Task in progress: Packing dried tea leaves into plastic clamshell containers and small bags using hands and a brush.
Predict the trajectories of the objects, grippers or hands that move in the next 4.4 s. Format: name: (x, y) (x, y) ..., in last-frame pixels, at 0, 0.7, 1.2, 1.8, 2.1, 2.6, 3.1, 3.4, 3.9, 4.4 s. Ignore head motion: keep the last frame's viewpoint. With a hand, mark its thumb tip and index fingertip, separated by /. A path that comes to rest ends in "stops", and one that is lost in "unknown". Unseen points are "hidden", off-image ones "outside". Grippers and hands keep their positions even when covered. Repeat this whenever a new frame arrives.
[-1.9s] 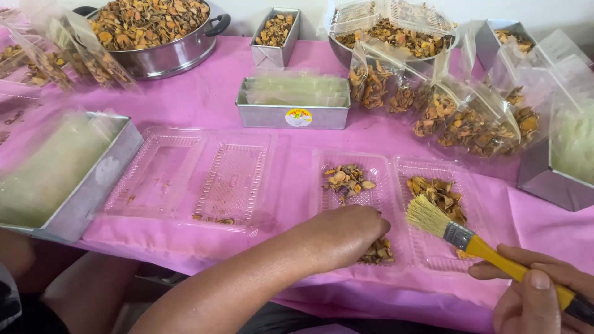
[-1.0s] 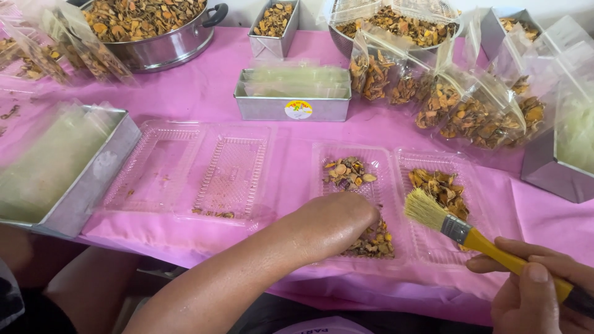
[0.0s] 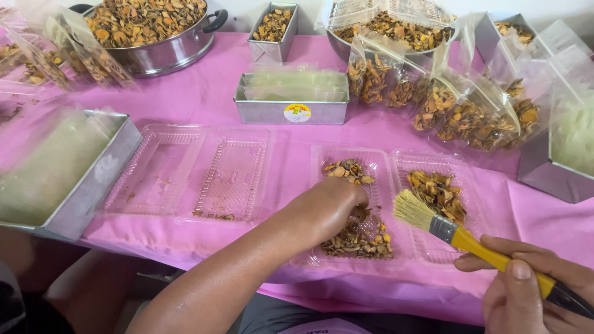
yellow-handled paintbrush: (481, 250) (439, 248) (470, 242) (474, 249) (471, 248) (469, 250) (463, 251) (476, 258) (474, 259) (466, 260)
nearly empty clear clamshell container: (192, 175) (192, 175) (192, 175) (192, 175) (192, 175) (192, 175) (192, 175) (192, 175) (191, 183) (190, 190)
pinch of dried tea slices: (360, 213) (361, 197) (355, 166) hidden hidden hidden hidden hidden hidden hidden
left hand: (344, 215)/(354, 226) (359, 200)/(366, 198) (355, 169)/(358, 172) (349, 213)/(346, 229) (336, 236)/(340, 249) (341, 238)/(340, 246) (346, 235)/(351, 239) (203, 222)/(204, 216) (188, 258)/(184, 219) (175, 257)/(155, 222)
right hand: (516, 247)/(485, 238) (466, 256)/(458, 252) (503, 248)/(488, 238) (506, 255)/(500, 257) (506, 255)/(503, 260) (501, 256)/(498, 260) (492, 255)/(487, 257) (505, 263)/(495, 262) (502, 264)/(492, 264) (492, 266)/(484, 264)

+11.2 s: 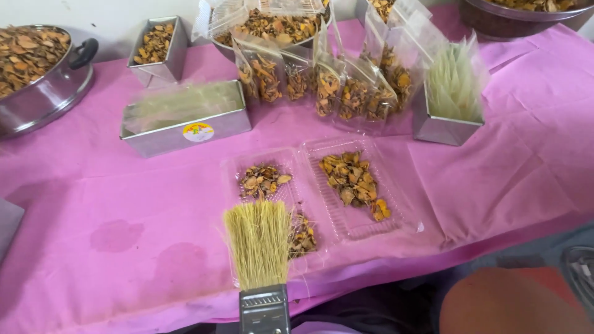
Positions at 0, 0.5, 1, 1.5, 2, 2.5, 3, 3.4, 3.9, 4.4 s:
yellow-handled paintbrush: hidden (331, 261) (362, 216) (341, 234) (336, 230) (336, 218) (338, 213) (364, 210) (330, 216) (318, 213)
pinch of dried tea slices: hidden hidden hidden hidden hidden hidden (266, 192) (265, 172) hidden hidden

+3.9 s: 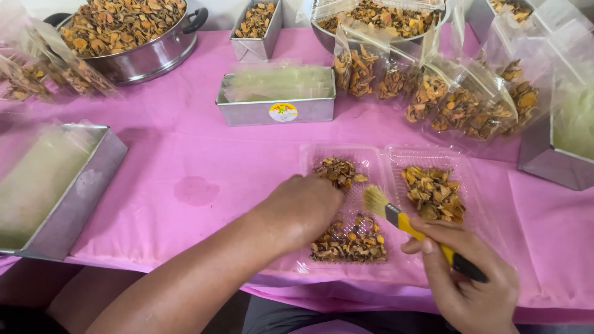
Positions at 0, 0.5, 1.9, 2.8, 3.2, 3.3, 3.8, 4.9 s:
yellow-handled paintbrush: (420, 233) (404, 226) (390, 226) (447, 242) (437, 243) (417, 245) (436, 253) (393, 241)
pinch of dried tea slices: hidden hidden hidden (352, 198) (346, 198) (343, 203) (336, 176) hidden
left hand: (318, 210)/(318, 222) (311, 234)/(326, 244) (338, 233)/(345, 246) (352, 203)/(356, 195) (347, 201)/(350, 191) (346, 203)/(351, 192) (341, 176)/(343, 169) (306, 221)/(315, 231)
right hand: (423, 241)/(418, 222) (406, 238)/(406, 225) (362, 267)/(377, 241) (476, 266)/(475, 257) (458, 264)/(455, 253) (442, 262)/(437, 253) (457, 269)/(450, 259) (390, 258)/(393, 246)

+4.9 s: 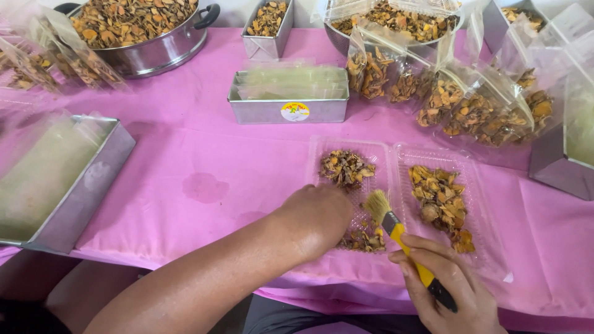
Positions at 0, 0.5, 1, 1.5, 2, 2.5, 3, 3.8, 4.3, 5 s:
yellow-handled paintbrush: (407, 247) (416, 243) (414, 234) (407, 225) (390, 217) (392, 221) (391, 225) (400, 227) (444, 256) (443, 268)
left hand: (315, 223)/(324, 233) (326, 220)/(340, 229) (355, 232)/(369, 240) (370, 246)/(377, 252) (346, 231)/(364, 238) (323, 222)/(376, 237) (316, 220)/(367, 235) (345, 239)/(338, 220) (347, 222)/(359, 210) (352, 218)/(358, 204)
right hand: (403, 263)/(408, 252) (411, 255)/(420, 249) (413, 251)/(419, 240) (402, 243)/(413, 231) (377, 233)/(390, 222) (381, 238)/(393, 225) (380, 246)/(393, 231) (398, 249)/(405, 231) (464, 285)/(462, 266) (467, 290)/(461, 273)

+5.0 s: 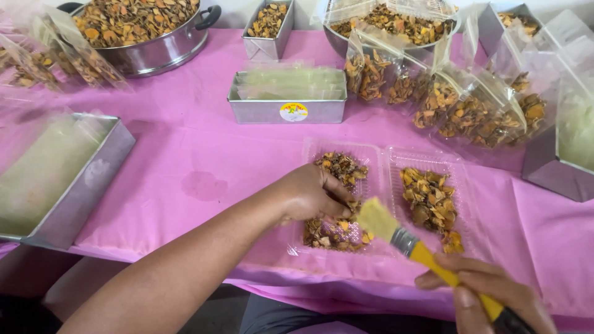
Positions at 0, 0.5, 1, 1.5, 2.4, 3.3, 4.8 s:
yellow-handled paintbrush: (436, 266) (430, 256) (437, 267) (467, 259) (477, 256) (455, 248) (401, 247)
pinch of dried tea slices: (354, 211) (354, 206) (350, 202) (342, 167) hidden hidden hidden
left hand: (349, 218)/(355, 204) (351, 214)/(357, 200) (347, 208)/(351, 194) (341, 175)/(346, 162) (331, 175)/(342, 177) (357, 226)/(356, 226) (332, 243)/(363, 255)
right hand: (460, 288)/(453, 271) (458, 275)/(450, 265) (469, 279)/(459, 268) (497, 274)/(487, 269) (511, 270)/(501, 265) (467, 254)/(464, 249) (403, 264)/(403, 253)

